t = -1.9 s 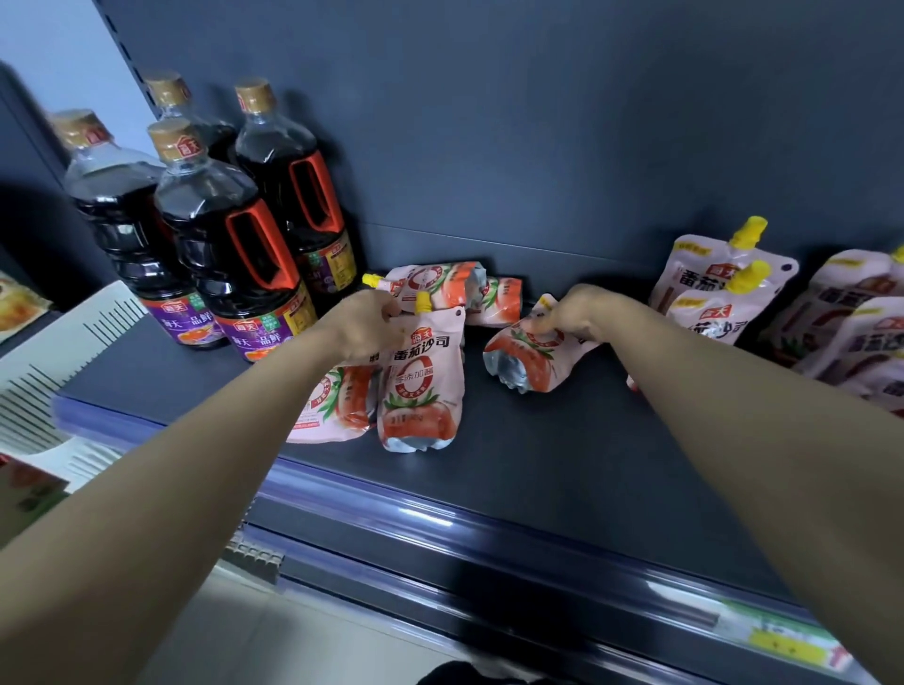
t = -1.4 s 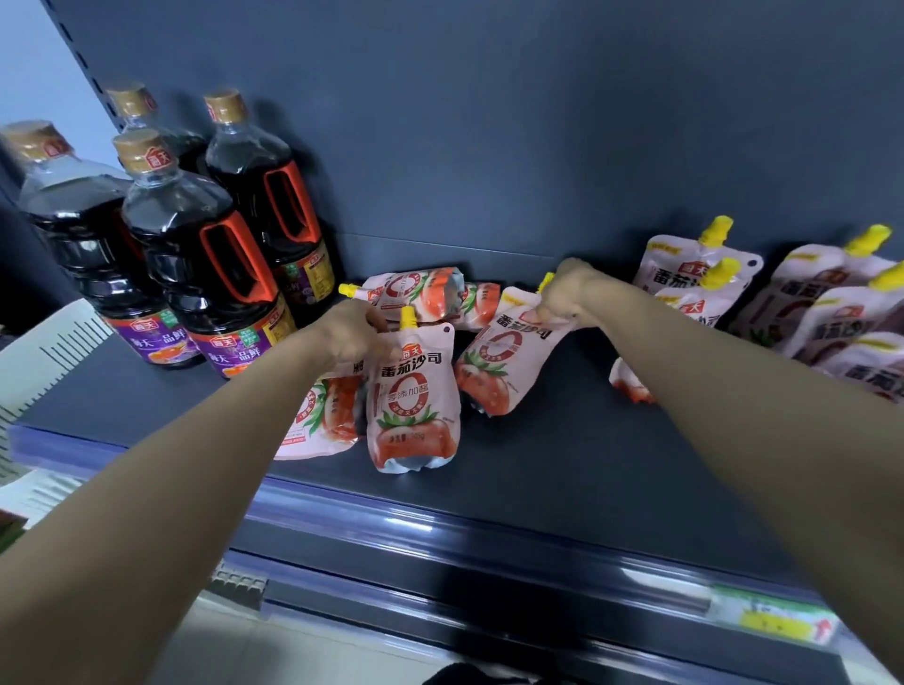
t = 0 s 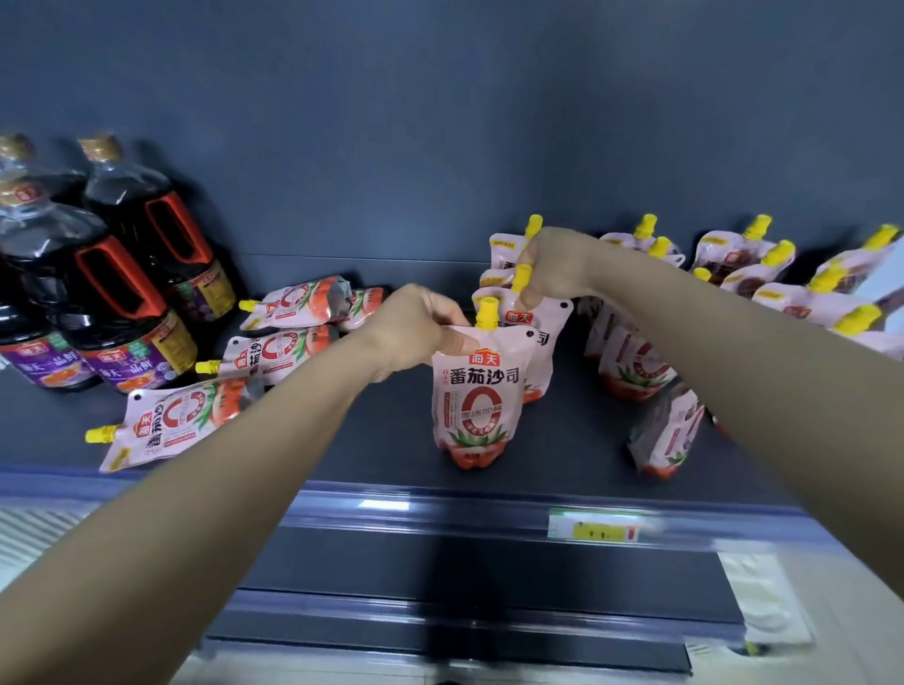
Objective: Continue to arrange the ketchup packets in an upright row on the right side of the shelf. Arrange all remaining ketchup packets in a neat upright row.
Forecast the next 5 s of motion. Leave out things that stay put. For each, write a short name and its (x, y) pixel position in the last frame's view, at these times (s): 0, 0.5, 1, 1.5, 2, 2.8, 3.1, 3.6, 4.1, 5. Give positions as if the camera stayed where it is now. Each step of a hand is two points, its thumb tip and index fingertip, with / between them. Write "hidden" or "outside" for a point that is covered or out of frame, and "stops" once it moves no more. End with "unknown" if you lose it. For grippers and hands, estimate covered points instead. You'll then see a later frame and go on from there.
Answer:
pink ketchup pouch with yellow cap: (480, 395) (527, 392) (529, 397) (530, 406) stops
pink ketchup pouch with yellow cap: (528, 339) (523, 311) (502, 339) stops
pink ketchup pouch with yellow cap: (172, 421) (172, 421) (172, 421) (172, 421) (172, 421) (182, 411) (206, 412) (267, 377) (340, 368) (338, 358)
pink ketchup pouch with yellow cap: (275, 353) (275, 353) (275, 353) (275, 353) (275, 353) (301, 364) (310, 362) (352, 332) (404, 313) (405, 312)
left hand: (472, 350)/(474, 345) (525, 352)/(533, 341) (520, 360)/(524, 346) (265, 306)/(259, 294) (126, 414)/(94, 428) (129, 442)/(104, 446) (146, 428)/(133, 421) (236, 328)/(242, 325) (328, 324)/(326, 322) (324, 329)/(313, 325)
right hand: (521, 309)/(544, 294) (551, 293)/(545, 285) (551, 256)/(544, 261) (370, 254)/(368, 257) (243, 351)/(247, 329) (240, 367)/(240, 351) (237, 365)/(241, 356) (325, 286)/(334, 275) (397, 280)/(399, 271) (397, 267)/(407, 264)

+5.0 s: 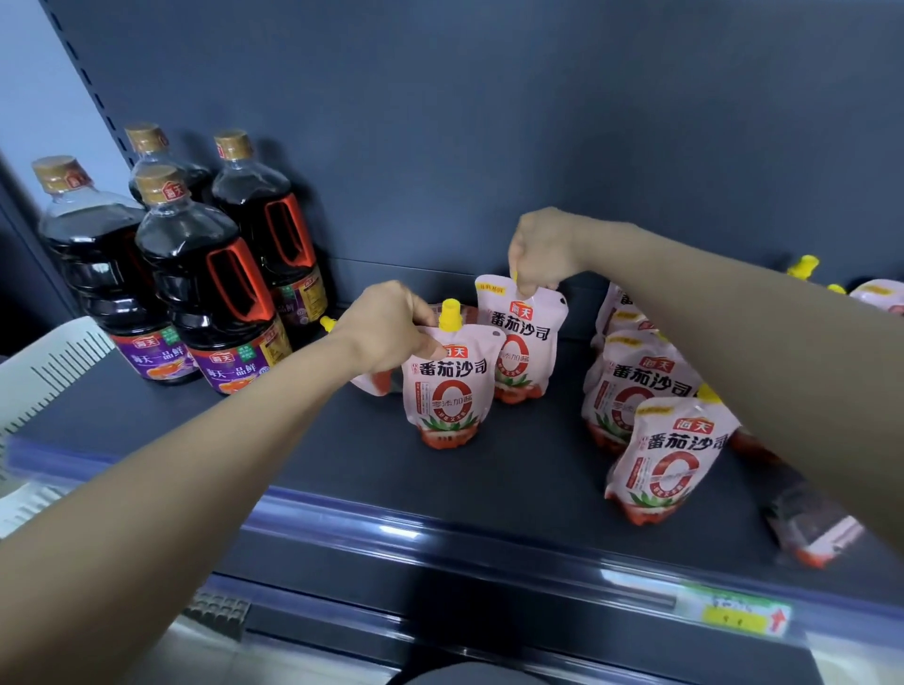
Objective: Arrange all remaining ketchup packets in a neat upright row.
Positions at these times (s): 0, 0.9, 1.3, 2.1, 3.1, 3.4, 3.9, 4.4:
pink ketchup pouch with yellow cap: (451, 384) (486, 449) (488, 456) (504, 457) stops
pink ketchup pouch with yellow cap: (518, 339) (521, 368) (521, 369) (518, 363) (514, 378) stops
pink ketchup pouch with yellow cap: (367, 370) (367, 370) (367, 370) (367, 370) (379, 353) (379, 353) (395, 357) (451, 321)
pink ketchup pouch with yellow cap: (448, 325) (448, 325) (448, 325) (448, 325) (437, 327) (444, 329) (463, 336) (516, 306)
left hand: (443, 354)/(432, 347) (487, 416)/(475, 405) (485, 428)/(486, 416) (495, 431)/(505, 415) (363, 347)/(322, 321) (374, 341)/(335, 336) (369, 333)/(348, 332) (447, 284)/(447, 275)
right hand: (522, 293)/(528, 289) (521, 341)/(520, 337) (517, 348)/(512, 342) (545, 330)/(513, 325) (427, 319)/(383, 287) (419, 339)/(376, 309) (415, 333)/(408, 318) (509, 250)/(515, 251)

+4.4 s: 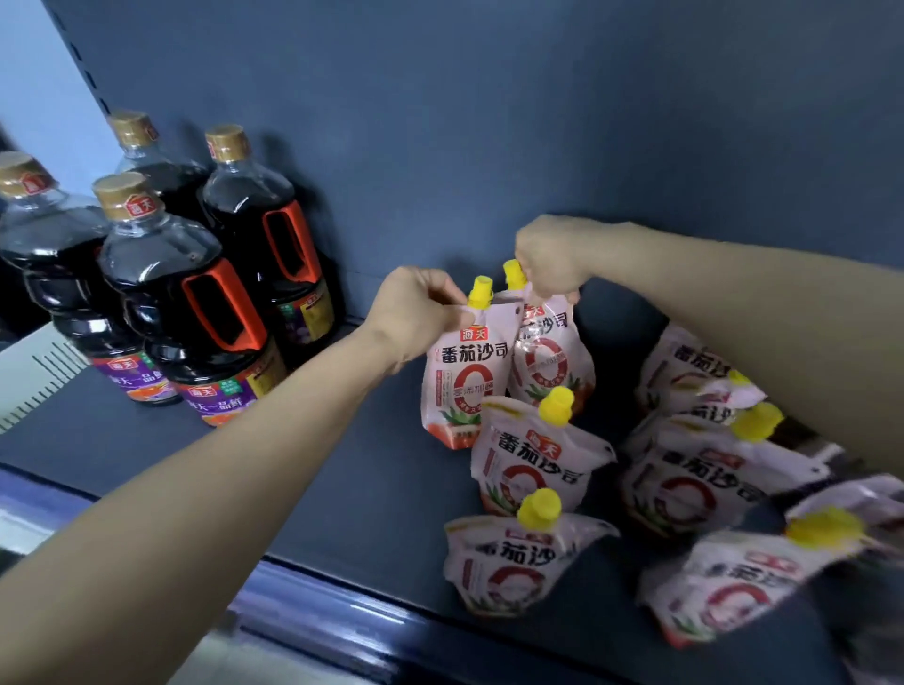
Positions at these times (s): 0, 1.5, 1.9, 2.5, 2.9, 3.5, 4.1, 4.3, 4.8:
pink ketchup pouch with yellow cap: (468, 370) (526, 370) (526, 370) (526, 370) (526, 370) hidden hidden hidden hidden
pink ketchup pouch with yellow cap: (547, 350) (561, 328) (561, 328) (561, 328) (561, 328) hidden hidden hidden hidden
left hand: (467, 322)/(467, 316) (512, 315)/(508, 301) (662, 285)/(661, 250) unknown
right hand: (544, 282)/(551, 286) (621, 280)/(621, 287) (745, 274)/(746, 241) outside unknown

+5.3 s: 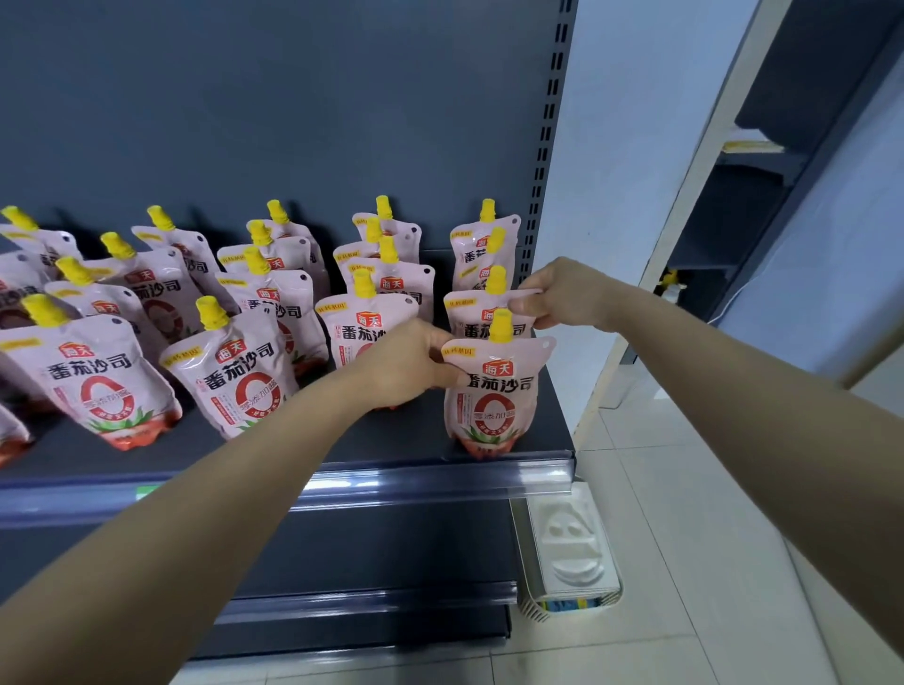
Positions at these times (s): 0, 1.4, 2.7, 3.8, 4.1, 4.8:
left hand: (466, 377)/(481, 364) (466, 299)/(466, 289) (474, 316)/(453, 315) (469, 266)/(463, 261) (463, 272)/(451, 266) (460, 279)/(450, 271)
right hand: (509, 305)/(505, 309) (506, 266)/(490, 240) (495, 266)/(520, 269) (500, 229)/(504, 236) (490, 228)/(518, 233) (485, 224)/(491, 234)

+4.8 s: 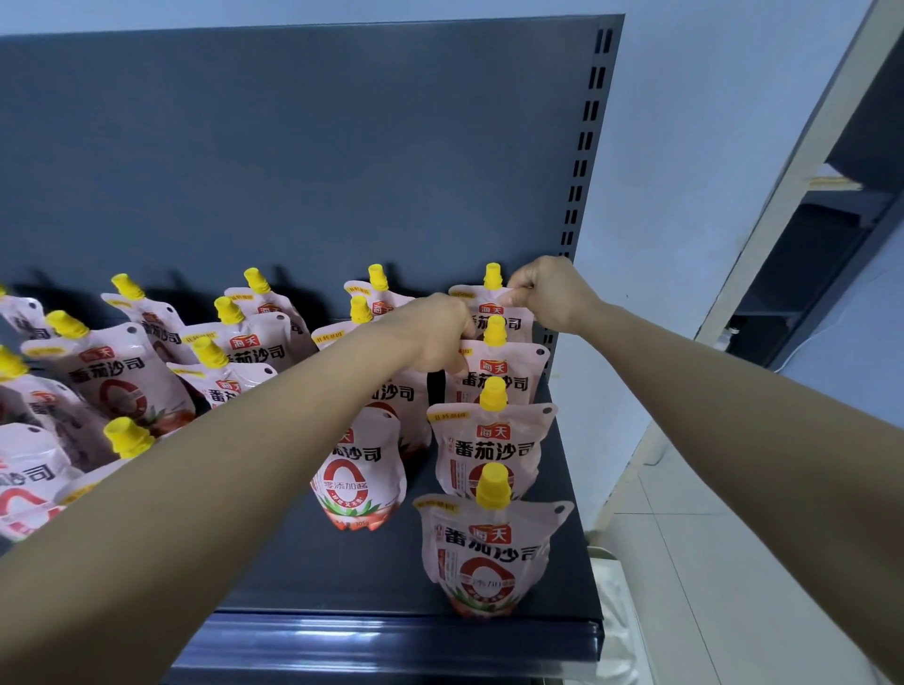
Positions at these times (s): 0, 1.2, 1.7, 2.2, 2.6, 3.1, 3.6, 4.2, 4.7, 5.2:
pink ketchup pouch with yellow cap: (492, 308) (464, 318) stops
pink ketchup pouch with yellow cap: (357, 470) (357, 470) (353, 461) (343, 495) (323, 528) (324, 538) (324, 539) (311, 546) stops
pink ketchup pouch with yellow cap: (398, 400) (398, 400) (377, 393) (365, 395) (347, 412) (326, 423) (330, 427) (314, 437) (328, 431) (336, 430)
pink ketchup pouch with yellow cap: (343, 335) (343, 335) (343, 335) (343, 335) (343, 335) (343, 335) (343, 335) (343, 335) (354, 352) (351, 360)
left hand: (463, 368)/(450, 361) (427, 314)/(436, 309) (330, 420)/(327, 397) (291, 484)/(290, 480) (273, 503)/(282, 505) (287, 507)/(254, 537) (279, 512)/(281, 509) (264, 380)/(278, 375) (318, 410)/(321, 405) (318, 411)/(321, 406)
right hand: (499, 295)/(507, 306) (489, 253)/(487, 260) (384, 363)/(380, 339) (383, 367)/(408, 361) (369, 380)/(394, 372) (355, 400)/(364, 389) (357, 406)/(372, 387) (368, 335)/(350, 328) (371, 333)/(393, 326) (359, 346)/(381, 335)

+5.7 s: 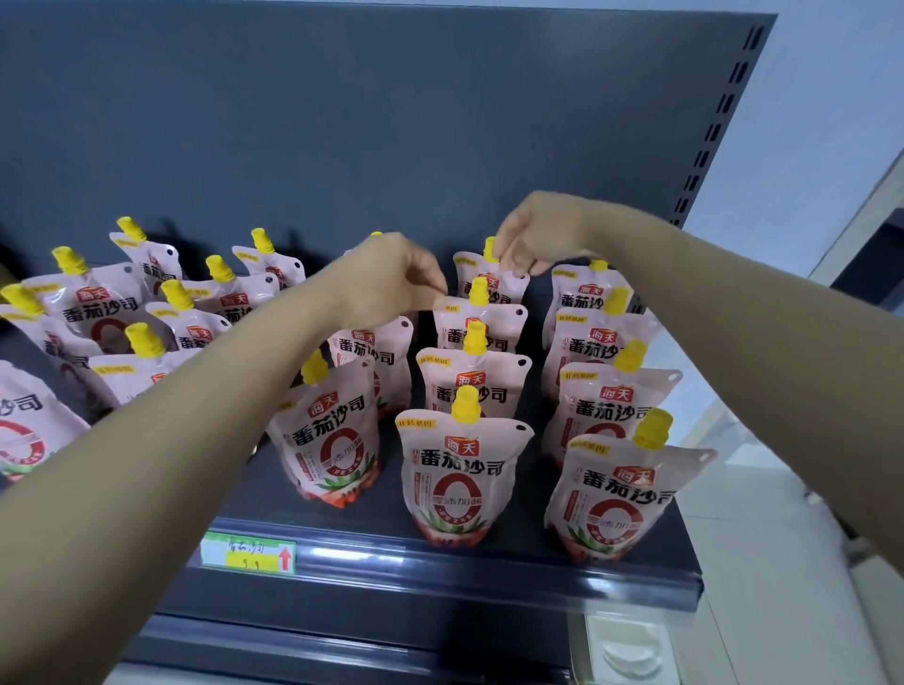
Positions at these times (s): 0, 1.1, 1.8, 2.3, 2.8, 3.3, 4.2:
pink ketchup pouch with yellow cap: (329, 435) (329, 435) (329, 435) (329, 435) (335, 430) (319, 446) (308, 458)
pink ketchup pouch with yellow cap: (373, 353) (373, 353) (373, 353) (373, 353) (351, 353) (343, 358) (302, 365)
left hand: (445, 297)/(448, 298) (456, 312)/(446, 310) (460, 319)/(439, 310) (419, 285)/(427, 278) (303, 418)/(293, 405) (264, 414)/(252, 417) (262, 425)/(246, 438)
right hand: (516, 261)/(495, 259) (495, 260)/(492, 258) (523, 247)/(510, 233) (496, 245)/(481, 237) (366, 316)/(377, 314) (345, 316)/(347, 312) (318, 335)/(321, 327)

